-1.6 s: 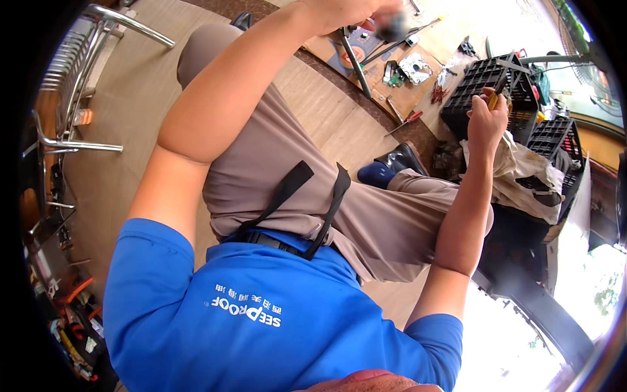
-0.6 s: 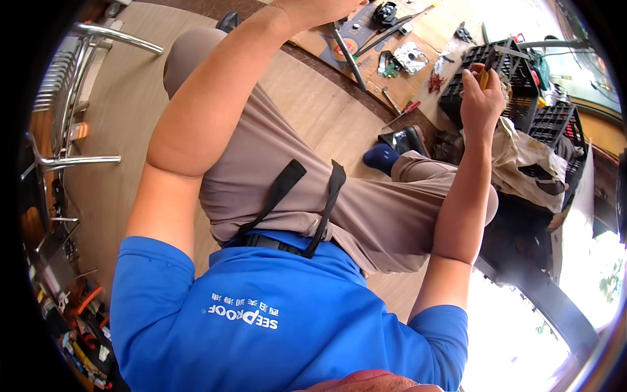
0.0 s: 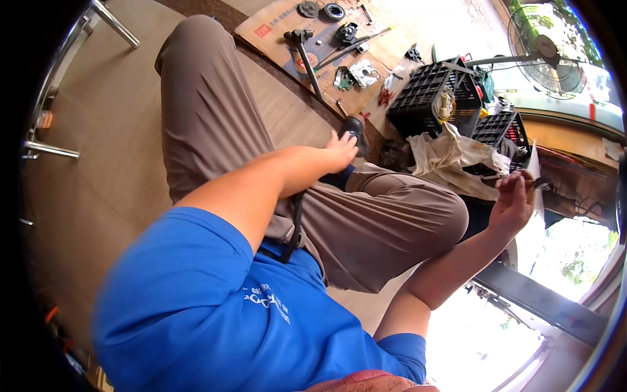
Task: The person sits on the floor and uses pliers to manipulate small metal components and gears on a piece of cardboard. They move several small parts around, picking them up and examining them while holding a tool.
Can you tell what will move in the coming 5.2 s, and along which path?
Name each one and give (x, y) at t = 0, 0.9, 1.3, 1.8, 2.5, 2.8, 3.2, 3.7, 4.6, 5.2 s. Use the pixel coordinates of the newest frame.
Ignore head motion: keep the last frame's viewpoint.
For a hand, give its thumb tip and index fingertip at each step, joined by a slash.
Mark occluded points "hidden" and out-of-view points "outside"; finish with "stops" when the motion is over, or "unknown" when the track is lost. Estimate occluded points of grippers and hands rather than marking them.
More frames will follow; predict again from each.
yellow-handled pliers: (534, 185) (461, 163) (465, 169) (425, 131) (361, 60) (342, 44) (304, 9) (299, 17) outside outside
left hand: (348, 159)/(357, 148) (305, 169)/(298, 171) (297, 178)/(298, 183) (286, 185)/(277, 186) (284, 62)/(277, 62) (247, 21)/(245, 20) (241, 3)/outside outside stops
right hand: (520, 181)/(522, 171) (450, 175)/(445, 162) (455, 182)/(449, 168) (419, 134)/(417, 126) (389, 107)/(388, 111) (337, 48)/(341, 52) (299, 12)/(307, 14) (294, 17)/(304, 19) outside outside

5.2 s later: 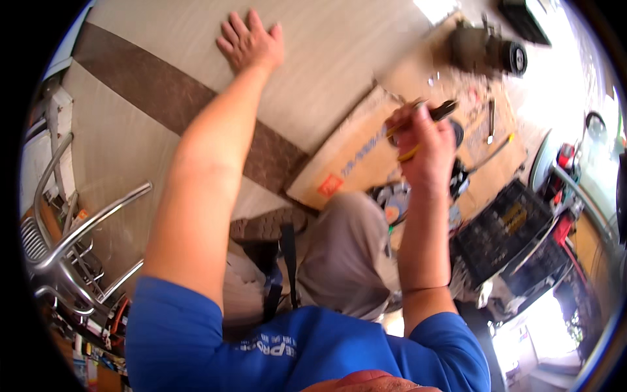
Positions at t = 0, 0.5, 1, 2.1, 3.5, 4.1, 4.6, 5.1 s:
yellow-handled pliers: (431, 118) (447, 277) (443, 263) hidden (407, 386) hidden hidden hidden
small metal part: hidden hidden hidden hidden (412, 372) (425, 372) (414, 380) (418, 373)
right hand: (420, 107)/(415, 102) (460, 270)/(455, 260) (442, 264)/(436, 253) (433, 355)/(435, 346) (397, 387)/(408, 382) (398, 263)/(398, 260) (375, 254)/(375, 250) (382, 247)/(383, 245)

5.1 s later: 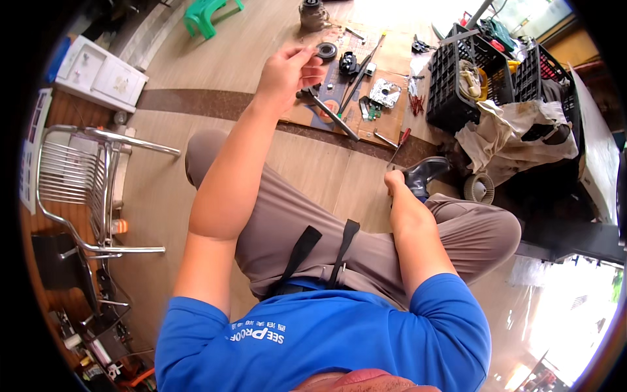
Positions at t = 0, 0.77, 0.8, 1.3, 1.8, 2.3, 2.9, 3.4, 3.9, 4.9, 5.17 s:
yellow-handled pliers: hidden (393, 77) (396, 80) (372, 100) (360, 88) (361, 84) (360, 87) (362, 86) (358, 89) stops
small metal part: (317, 50) (335, 73) (335, 75) (333, 83) (336, 86) (340, 85) (340, 84) (335, 80) (336, 83) (343, 89) (342, 90)
left hand: (302, 51)/(309, 57) (327, 69)/(333, 73) (326, 71)/(332, 76) (325, 79)/(334, 88) (329, 79)/(336, 91) (333, 80)/(342, 82) (333, 81)/(343, 85) (330, 80)/(340, 78) (329, 82)/(340, 80) (334, 90)/(344, 88) (334, 92)/(344, 88)
right hand: (378, 181)/(380, 182) (376, 78)/(374, 83) (376, 80)/(373, 85) (356, 99)/(354, 94) (344, 89)/(343, 83) (346, 84)/(348, 86) (347, 86)/(350, 86) (349, 85)/(352, 85) (348, 87)/(346, 85) (351, 91)/(353, 88) (351, 91)/(352, 89)

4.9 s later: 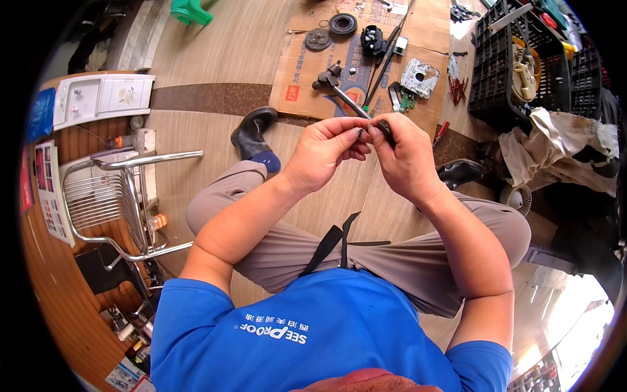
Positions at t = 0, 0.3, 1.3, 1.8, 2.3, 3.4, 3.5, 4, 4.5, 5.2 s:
small metal part: (364, 129) (364, 129) (366, 140) (371, 140) (363, 136) (364, 139) (364, 139) (364, 140) (366, 138) (359, 136)
left hand: (352, 129)/(366, 123) (353, 132)/(367, 121) (358, 140)/(365, 128) (363, 144)/(370, 140) (353, 131)/(364, 137) (363, 142)/(368, 135) (363, 142)/(367, 135) (364, 144)/(367, 136) (360, 141)/(369, 132) (352, 133)/(365, 132)
right hand: (375, 135)/(377, 131) (375, 135)/(376, 131) (373, 129)/(371, 135) (376, 130)/(372, 137) (371, 133)/(369, 139) (371, 134)/(367, 141) (371, 135)/(367, 142) (370, 137)/(365, 144) (373, 135)/(369, 142) (373, 134)/(370, 138)

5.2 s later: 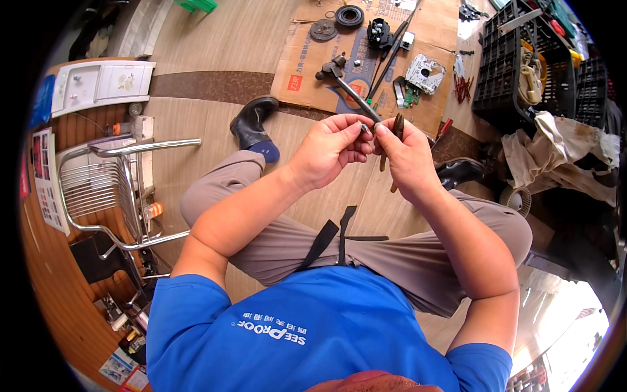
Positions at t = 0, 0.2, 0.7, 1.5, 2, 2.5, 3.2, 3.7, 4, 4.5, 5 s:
yellow-handled pliers: (397, 132) (395, 134) (393, 135) (389, 138) (387, 139) (387, 139) (386, 140) (388, 140) (390, 138) (391, 139) (402, 126)
left hand: (356, 124)/(369, 123) (353, 121)/(368, 121) (356, 124)/(370, 124) (349, 121)/(357, 129) (346, 121)/(353, 130) unknown
right hand: (378, 126)/(374, 131) (376, 129)/(372, 134) (374, 133)/(374, 136) (370, 138)/(372, 142) (369, 140)/(370, 143) (368, 141)/(370, 144) (368, 141)/(369, 143) (370, 140)/(369, 144) (373, 138)/(371, 143) (375, 135)/(371, 140) (408, 106)/(386, 108)

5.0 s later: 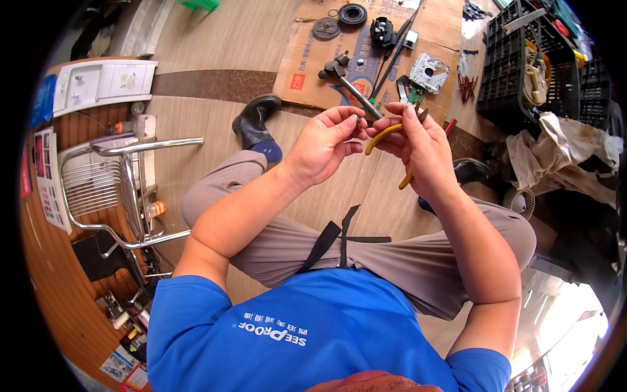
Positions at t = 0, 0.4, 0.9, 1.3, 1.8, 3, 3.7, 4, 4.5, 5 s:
yellow-handled pliers: (406, 125) (413, 125) (398, 120) (422, 107) (384, 122) (379, 128) (378, 131) (379, 131) (381, 133) (381, 138)
small metal part: (359, 121) (374, 145) (378, 156) (369, 133) (345, 107) (352, 113) (353, 115) (354, 115) (357, 119) (359, 124)
left hand: (349, 117)/(362, 115) (366, 139)/(378, 138) (374, 154)/(383, 152) (360, 132)/(373, 128) (334, 104)/(344, 103) (341, 109)/(348, 111) (345, 110)/(353, 110) (347, 112)/(354, 111) (351, 116)/(357, 114) (355, 119)/(362, 120)
right hand: (412, 105)/(389, 107) (421, 100)/(399, 106) (396, 111)/(387, 125) (411, 106)/(407, 103) (393, 148)/(393, 102) (391, 151)/(394, 110) (387, 154)/(392, 112) (389, 153)/(395, 111) (395, 152)/(398, 111) (396, 156)/(397, 119)

